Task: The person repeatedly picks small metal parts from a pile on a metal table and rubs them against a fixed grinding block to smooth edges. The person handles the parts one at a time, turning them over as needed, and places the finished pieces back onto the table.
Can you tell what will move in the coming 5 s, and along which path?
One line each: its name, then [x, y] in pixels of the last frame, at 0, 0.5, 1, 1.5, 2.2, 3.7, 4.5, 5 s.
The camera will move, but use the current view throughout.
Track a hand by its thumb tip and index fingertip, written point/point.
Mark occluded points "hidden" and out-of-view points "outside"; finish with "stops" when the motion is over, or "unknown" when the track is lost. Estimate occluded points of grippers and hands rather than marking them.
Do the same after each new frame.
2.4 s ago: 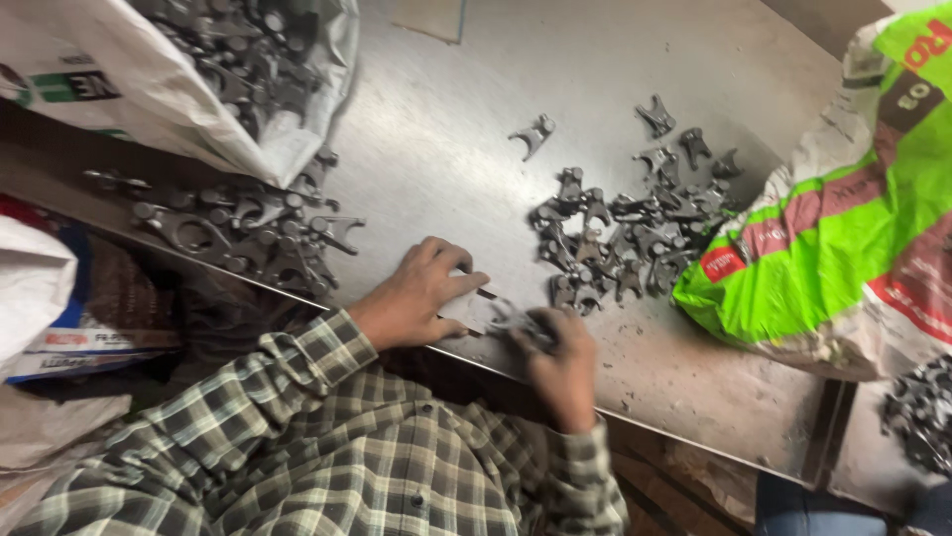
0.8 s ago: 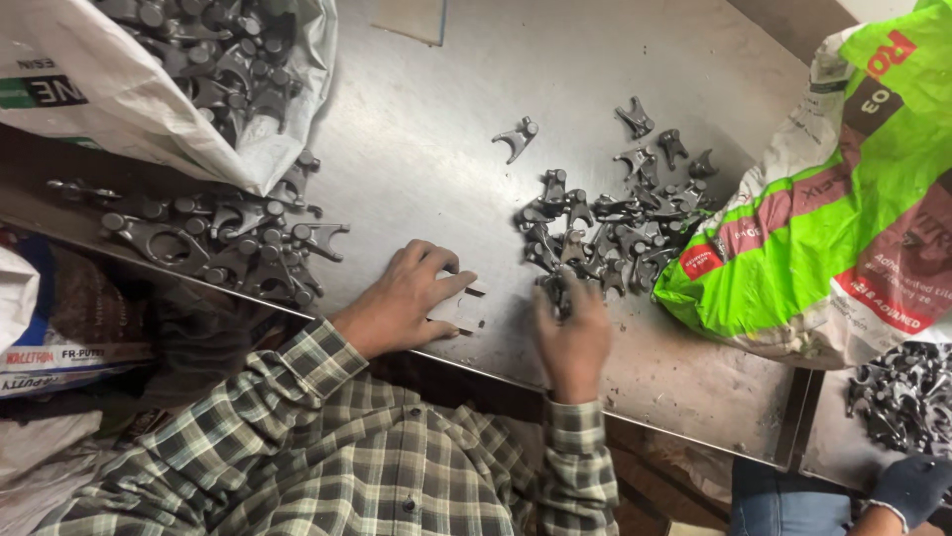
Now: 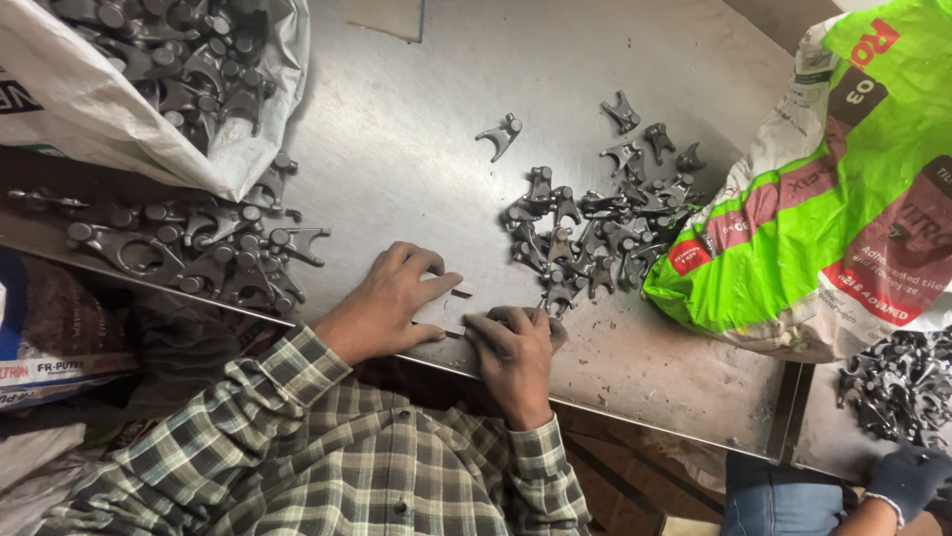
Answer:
grey metal fork part: hidden hidden hidden [534, 334] [490, 319] hidden hidden hidden
grey metal fork part: [555, 299] [555, 299] [555, 299] [555, 299] [555, 299] [489, 325] [599, 343] hidden
right hand: [472, 333]/[471, 318] [607, 359]/[608, 358] [643, 407]/[650, 418] [525, 343]/[545, 332] [494, 333]/[508, 308] [489, 332]/[500, 307] [570, 324]/[580, 321] [549, 309]/[558, 298]

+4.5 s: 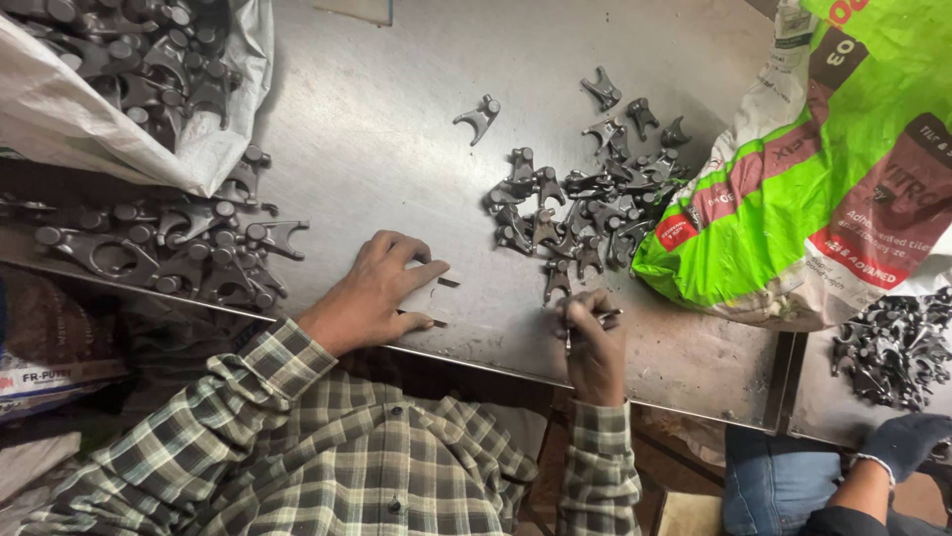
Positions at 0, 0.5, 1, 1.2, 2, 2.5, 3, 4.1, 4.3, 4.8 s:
grey metal fork part: [558, 278] [561, 289] [480, 309] [478, 306] [586, 312] hidden hidden hidden hidden hidden
grey metal fork part: hidden hidden hidden hidden hidden [561, 270] [499, 296] [470, 309] [468, 311] [628, 346]
left hand: [430, 330]/[444, 267] [431, 329]/[445, 266] [433, 329]/[447, 265] [433, 329]/[448, 266] [428, 328]/[441, 267] [400, 319]/[420, 263] [395, 315]/[411, 259] [429, 330]/[445, 264] [433, 331]/[449, 266] [444, 322]/[462, 264]
right hand: [561, 305]/[571, 302] [540, 291]/[549, 280] [494, 322]/[500, 297] [491, 320]/[498, 294] [582, 297]/[587, 289] [548, 279]/[566, 259] [506, 309]/[523, 286] [485, 331]/[488, 296] [485, 326]/[487, 295] [664, 328]/[654, 291]

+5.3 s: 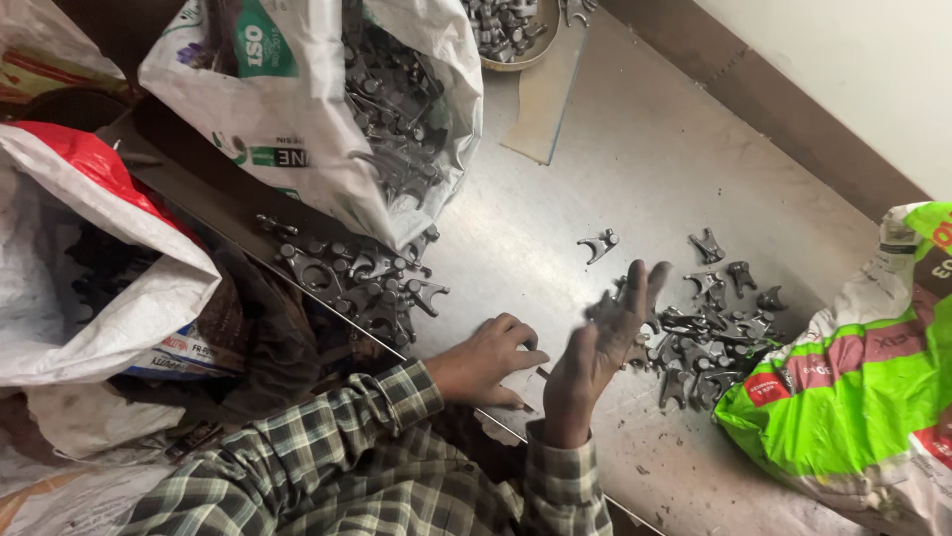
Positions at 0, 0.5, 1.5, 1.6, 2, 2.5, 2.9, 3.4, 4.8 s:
grey metal fork part: hidden hidden [579, 404] [571, 423] [569, 417] [558, 408] [546, 398] [597, 419] hidden
grey metal fork part: hidden hidden hidden [605, 377] [605, 377] [605, 377] [605, 377] [605, 377] [578, 413]
left hand: [522, 411]/[552, 359] [517, 409]/[545, 357] [504, 411]/[532, 356] stops
right hand: [599, 325]/[630, 273] [594, 301]/[615, 289] [566, 403]/[580, 388] [561, 410]/[573, 398] [569, 427]/[580, 418] [556, 421]/[574, 400] [545, 416]/[561, 395] [592, 412]/[596, 390] [572, 430]/[580, 403]

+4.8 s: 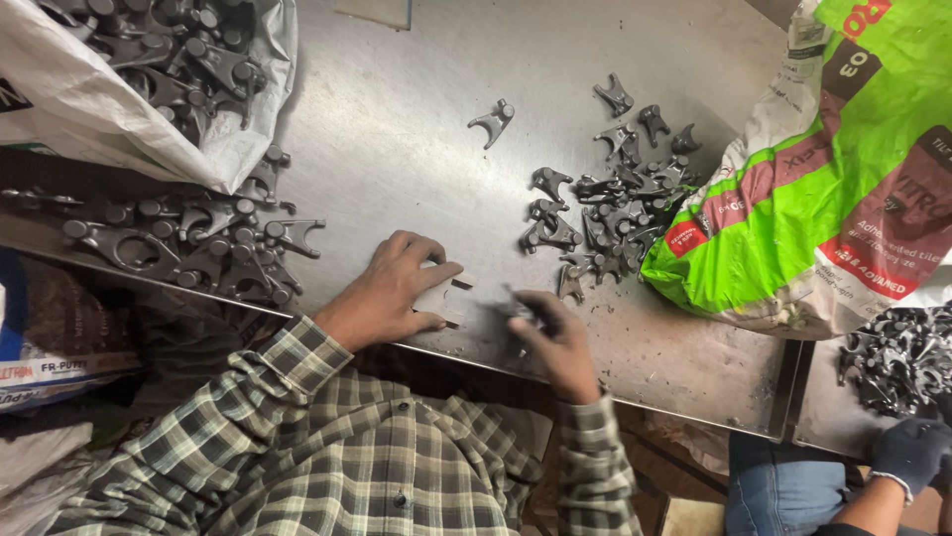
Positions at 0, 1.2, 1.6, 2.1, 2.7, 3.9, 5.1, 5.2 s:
grey metal fork part: [515, 310] [484, 304] [479, 302] [581, 329] hidden hidden hidden hidden
grey metal fork part: [571, 278] [571, 278] [571, 278] [571, 278] [550, 296] [605, 339] hidden hidden
left hand: [444, 330]/[460, 269] [446, 331]/[460, 267] [446, 328]/[462, 265] [445, 329]/[460, 267] [446, 329]/[462, 266] [456, 321]/[472, 258] [457, 301]/[456, 236] [447, 269]/[437, 203]
right hand: [514, 325]/[517, 297] [489, 320]/[502, 295] [480, 314]/[491, 291] [579, 337]/[575, 309] [552, 305]/[567, 284] [625, 330]/[612, 308] [563, 269]/[570, 259] [554, 274]/[563, 265]

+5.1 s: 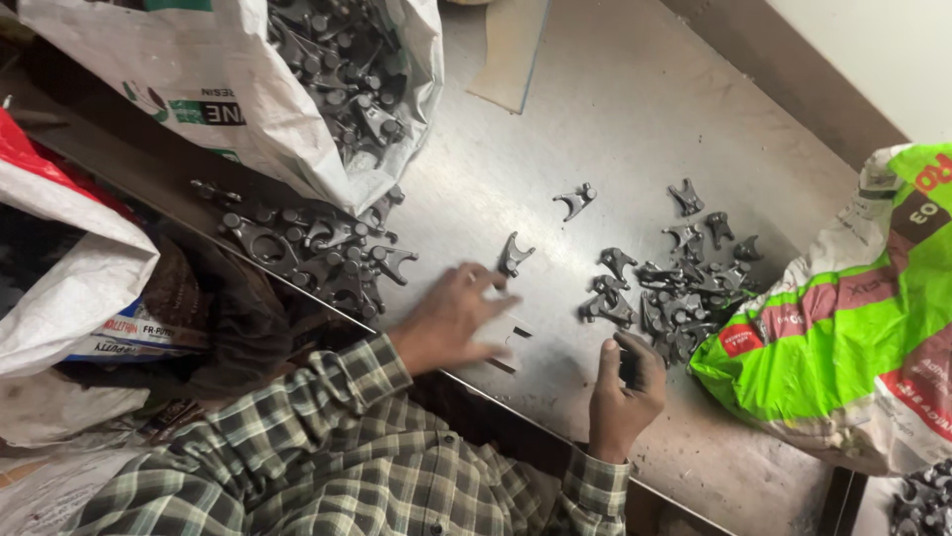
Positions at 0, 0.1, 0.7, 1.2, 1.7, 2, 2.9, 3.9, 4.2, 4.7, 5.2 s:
grey metal fork part: [515, 256] [515, 256] [465, 197] hidden hidden hidden hidden hidden hidden hidden hidden
grey metal fork part: [629, 365] [617, 368] [600, 365] [576, 327] [557, 373] [550, 367] hidden hidden hidden hidden hidden
grey metal fork part: hidden hidden hidden [614, 313] [614, 313] [614, 313] [592, 365] [529, 354] [602, 372] hidden hidden
grey metal fork part: hidden hidden hidden [601, 288] [601, 288] [601, 288] [601, 288] [601, 288] [601, 288] [603, 295] [568, 368]
left hand: [504, 352]/[515, 291] [501, 319]/[505, 257] [475, 202]/[474, 183] [491, 364]/[510, 295] [493, 372]/[513, 309] [496, 376]/[518, 307] [501, 372]/[528, 309] stops
right hand: [610, 344]/[619, 336] [600, 347]/[610, 341] [584, 344]/[599, 336] [558, 320]/[576, 317] [562, 376]/[570, 367] [550, 380]/[566, 359] [583, 357]/[592, 339] [522, 373]/[538, 346] [589, 380]/[598, 351] [588, 294]/[608, 278] [573, 385]/[590, 365]

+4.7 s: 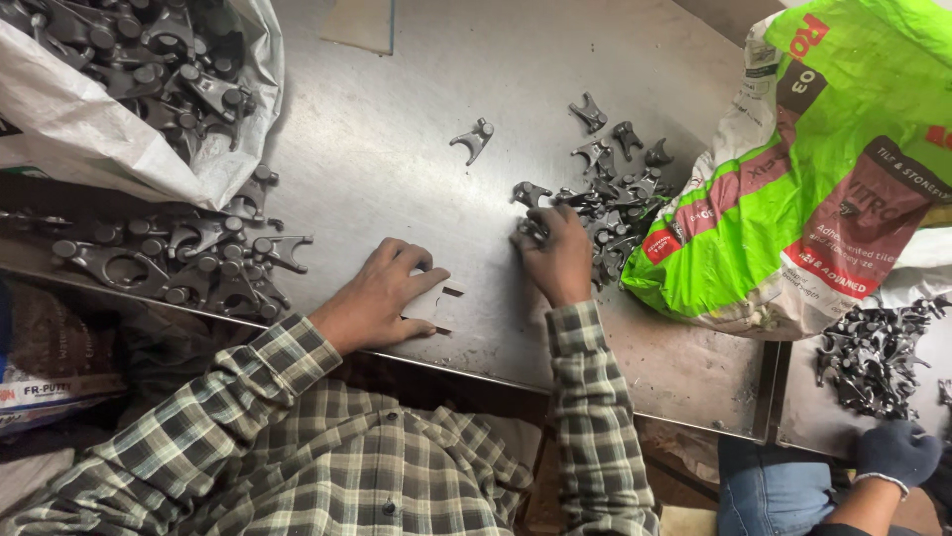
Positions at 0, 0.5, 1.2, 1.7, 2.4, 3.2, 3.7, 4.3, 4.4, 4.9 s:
grey metal fork part: [531, 231] [512, 310] [472, 308] [473, 312] [479, 314] [501, 319] hidden hidden hidden hidden
grey metal fork part: [530, 194] [530, 194] [530, 194] [530, 194] [530, 194] [530, 194] [521, 214] [533, 312] [514, 326] [493, 316]
right hand: [517, 234]/[533, 213] [521, 326]/[533, 302] [478, 323]/[488, 301] [475, 326]/[487, 303] [482, 326]/[494, 304] [499, 324]/[511, 304] [506, 206]/[505, 176] [526, 311]/[539, 287] [520, 328]/[533, 304] [498, 326]/[506, 306]

